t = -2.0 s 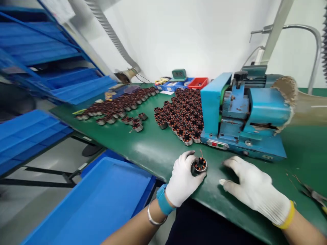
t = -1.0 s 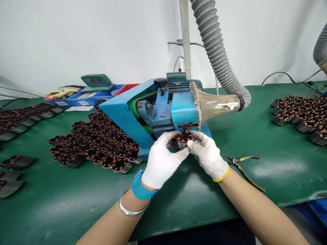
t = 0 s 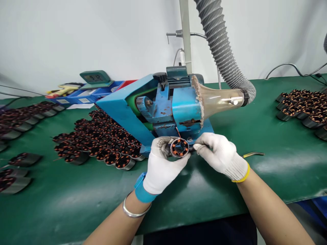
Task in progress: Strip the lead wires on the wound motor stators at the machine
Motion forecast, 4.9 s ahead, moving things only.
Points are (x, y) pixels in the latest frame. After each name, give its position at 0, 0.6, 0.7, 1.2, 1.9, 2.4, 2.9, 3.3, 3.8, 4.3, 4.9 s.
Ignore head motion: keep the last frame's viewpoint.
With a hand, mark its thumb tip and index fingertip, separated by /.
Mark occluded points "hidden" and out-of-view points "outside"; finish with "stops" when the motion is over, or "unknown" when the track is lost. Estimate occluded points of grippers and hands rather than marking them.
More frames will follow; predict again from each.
copper-wound motor stator: (179, 148) (174, 150) (176, 153) (177, 147) (189, 133) (187, 142) (187, 131) (188, 147) (185, 142) (185, 134) (184, 149)
left hand: (188, 152)/(174, 140) (185, 149)/(172, 142) (187, 153)/(174, 143) (187, 154)/(174, 136) (197, 137)/(187, 127) (196, 147)/(184, 134) (194, 136)/(185, 127) (196, 151)/(183, 140) (196, 148)/(182, 133) (194, 136)/(184, 131) (196, 155)/(181, 142)
right hand: (197, 144)/(195, 147) (191, 151)/(195, 132) (182, 167)/(185, 141) (199, 139)/(199, 138) (191, 136)/(188, 127) (188, 149)/(187, 135) (191, 134)/(187, 127) (198, 142)/(192, 141) (183, 154)/(189, 135) (187, 132)/(184, 128) (185, 161)/(186, 141)

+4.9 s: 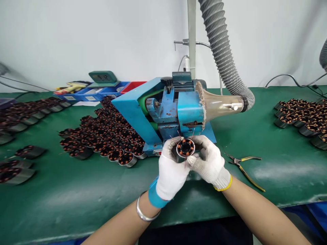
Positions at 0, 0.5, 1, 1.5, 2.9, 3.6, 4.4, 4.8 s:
copper-wound motor stator: (185, 148) (83, 202) (10, 189) stops
copper-wound motor stator: (128, 160) (128, 160) (127, 160) (181, 152) (182, 146) (190, 138) (196, 132) (193, 146)
left hand: (197, 155)/(183, 142) (98, 195)/(88, 186) (134, 165)/(132, 159) (183, 161)/(178, 145) (194, 148)/(180, 137) (200, 142)/(188, 132) (203, 136)/(189, 131) (199, 150)/(186, 141)
right hand: (186, 159)/(188, 141) (181, 167)/(177, 159) (177, 170)/(175, 162) (179, 163)/(180, 144) (185, 164)/(190, 140) (192, 139)/(190, 132) (198, 133)/(194, 127) (197, 140)/(192, 140)

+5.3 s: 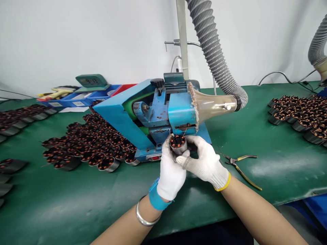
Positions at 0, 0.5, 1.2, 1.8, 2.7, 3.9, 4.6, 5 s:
copper-wound motor stator: (178, 144) (190, 140) (184, 154) (1, 210) (10, 197) stops
copper-wound motor stator: (109, 164) (109, 164) (109, 164) (109, 164) (175, 160) (182, 135) (180, 149) (180, 147)
left hand: (188, 147)/(174, 134) (194, 143)/(179, 134) (191, 157)/(173, 144) (68, 196)/(9, 197) (176, 178)/(163, 159) (192, 141)/(184, 136) (188, 154)/(174, 144) (190, 155)/(181, 135)
right hand: (178, 158)/(183, 139) (181, 144)/(179, 134) (177, 165)/(181, 143) (163, 203)/(158, 171) (168, 176)/(169, 153) (185, 138)/(182, 133) (178, 162)/(178, 140) (178, 159)/(182, 139)

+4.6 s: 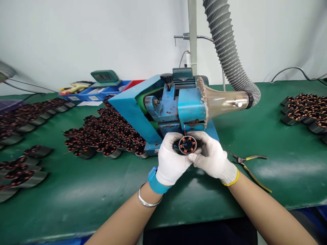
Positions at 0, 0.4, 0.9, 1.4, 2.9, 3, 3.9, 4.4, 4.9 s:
copper-wound motor stator: (187, 145) (188, 143) (188, 146) (191, 151) (188, 144) (189, 146) (190, 133) (190, 131) (174, 158)
left hand: (196, 150)/(182, 139) (198, 151)/(189, 131) (193, 147)/(187, 136) (195, 155)/(192, 141) (202, 148)/(188, 137) (202, 150)/(190, 140) (203, 139)/(192, 128) (203, 140)/(191, 129) (168, 164)/(182, 150)
right hand: (187, 158)/(187, 136) (187, 154)/(191, 135) (206, 130)/(206, 140) (201, 137)/(205, 148) (199, 143)/(195, 138) (201, 139)/(199, 145) (188, 142)/(190, 126) (186, 150)/(194, 127) (209, 155)/(202, 136)

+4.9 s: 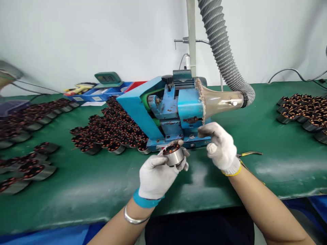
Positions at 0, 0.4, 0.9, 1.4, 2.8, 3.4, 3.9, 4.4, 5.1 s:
copper-wound motor stator: (174, 154) (142, 185) (162, 201) (166, 204) (171, 202) (175, 180) (160, 184) (139, 198) (165, 203)
yellow-handled cutting pliers: (244, 157) (244, 157) (239, 163) (204, 172) (203, 168) (215, 162) (214, 162) (210, 163) (189, 176)
left hand: (168, 155)/(180, 144) (133, 183)/(154, 176) (153, 211)/(175, 185) (158, 221)/(178, 186) (176, 212)/(179, 186) (168, 185)/(178, 176) (160, 189)/(160, 175) (146, 206)/(143, 183) (162, 218)/(171, 182)
right hand: (203, 145)/(198, 131) (244, 172)/(243, 145) (247, 169)/(247, 161) (216, 176)/(206, 162) (213, 173)/(210, 162) (222, 166)/(227, 153) (224, 165)/(228, 153) unknown

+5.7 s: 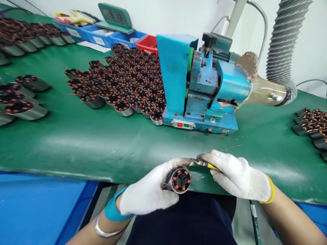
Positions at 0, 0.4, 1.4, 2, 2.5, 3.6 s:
yellow-handled cutting pliers: (207, 164) (208, 165) (216, 164) (229, 172) (239, 180) (211, 170)
left hand: (176, 196)/(194, 164) (174, 199)/(193, 164) (182, 187)/(187, 165) (187, 190)/(190, 171) (185, 189)/(189, 169) (186, 189)/(193, 168)
right hand: (219, 172)/(201, 160) (217, 172)/(200, 162) (225, 170)/(218, 162) (233, 184)/(227, 185) (254, 192)/(238, 182) (220, 185)/(220, 183)

